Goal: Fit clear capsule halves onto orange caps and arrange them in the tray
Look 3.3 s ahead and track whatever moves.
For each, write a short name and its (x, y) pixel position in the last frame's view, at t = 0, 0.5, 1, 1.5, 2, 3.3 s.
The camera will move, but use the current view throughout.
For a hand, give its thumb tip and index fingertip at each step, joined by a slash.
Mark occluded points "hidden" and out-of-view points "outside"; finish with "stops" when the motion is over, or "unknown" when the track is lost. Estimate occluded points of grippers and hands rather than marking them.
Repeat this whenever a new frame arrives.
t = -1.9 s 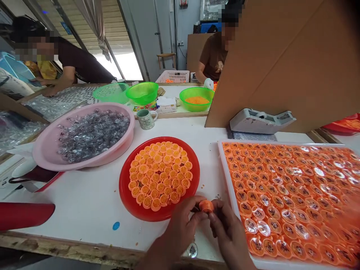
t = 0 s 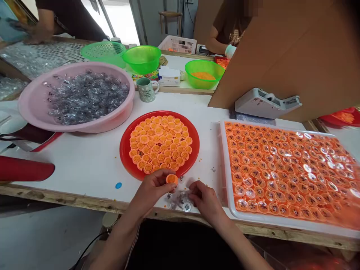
orange cap: (172, 180) (187, 181) (188, 184) (190, 185) (195, 181) (200, 186)
clear capsule half: (190, 196) (201, 188) (199, 189) (201, 189) (201, 184) (201, 184)
left hand: (178, 182)/(176, 174) (195, 186)/(194, 179) (197, 190)/(194, 181) (197, 191)/(195, 182) (201, 186)/(201, 181) (208, 193)/(208, 184)
right hand: (192, 194)/(191, 189) (202, 185)/(199, 186) (202, 188)/(203, 182) (205, 187)/(204, 185) (205, 186)/(207, 185) (205, 191)/(206, 193)

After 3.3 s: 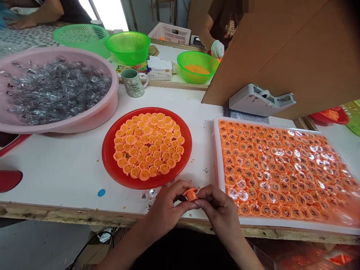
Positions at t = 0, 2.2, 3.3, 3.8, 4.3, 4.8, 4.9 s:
orange cap: (191, 194) (348, 186) (351, 198) hidden hidden hidden hidden
clear capsule half: (191, 191) (350, 185) (353, 196) hidden hidden hidden hidden
right hand: (196, 199)/(197, 201) (356, 190)/(343, 187) (348, 188)/(343, 192) unknown

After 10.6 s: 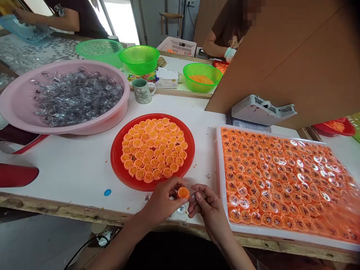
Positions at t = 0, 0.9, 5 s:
orange cap: (183, 193) (193, 195) hidden
left hand: (187, 197)/(187, 192) (194, 198)/(197, 190) (159, 126)/(158, 124)

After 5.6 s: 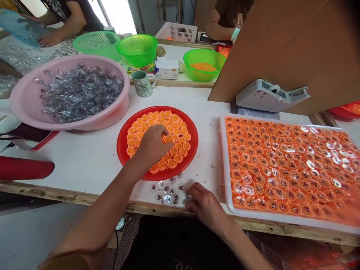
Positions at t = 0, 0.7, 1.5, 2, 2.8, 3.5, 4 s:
orange cap: (168, 140) (174, 178) (171, 182) (176, 182) (186, 178) (195, 182) (199, 187)
clear capsule half: hidden hidden (191, 183) (189, 171) (197, 180) (196, 180) (200, 186)
left hand: (170, 142)/(167, 138) (183, 183)/(182, 174) (180, 188)/(180, 176) (182, 188)/(181, 178) (192, 183)/(192, 174) (200, 190)/(204, 177) (206, 192)/(210, 181)
right hand: (192, 201)/(187, 199) (199, 186)/(195, 187) (196, 182)/(194, 182) (191, 172)/(190, 169) (201, 188)/(199, 180) (201, 185)/(201, 184) (211, 191)/(204, 189)

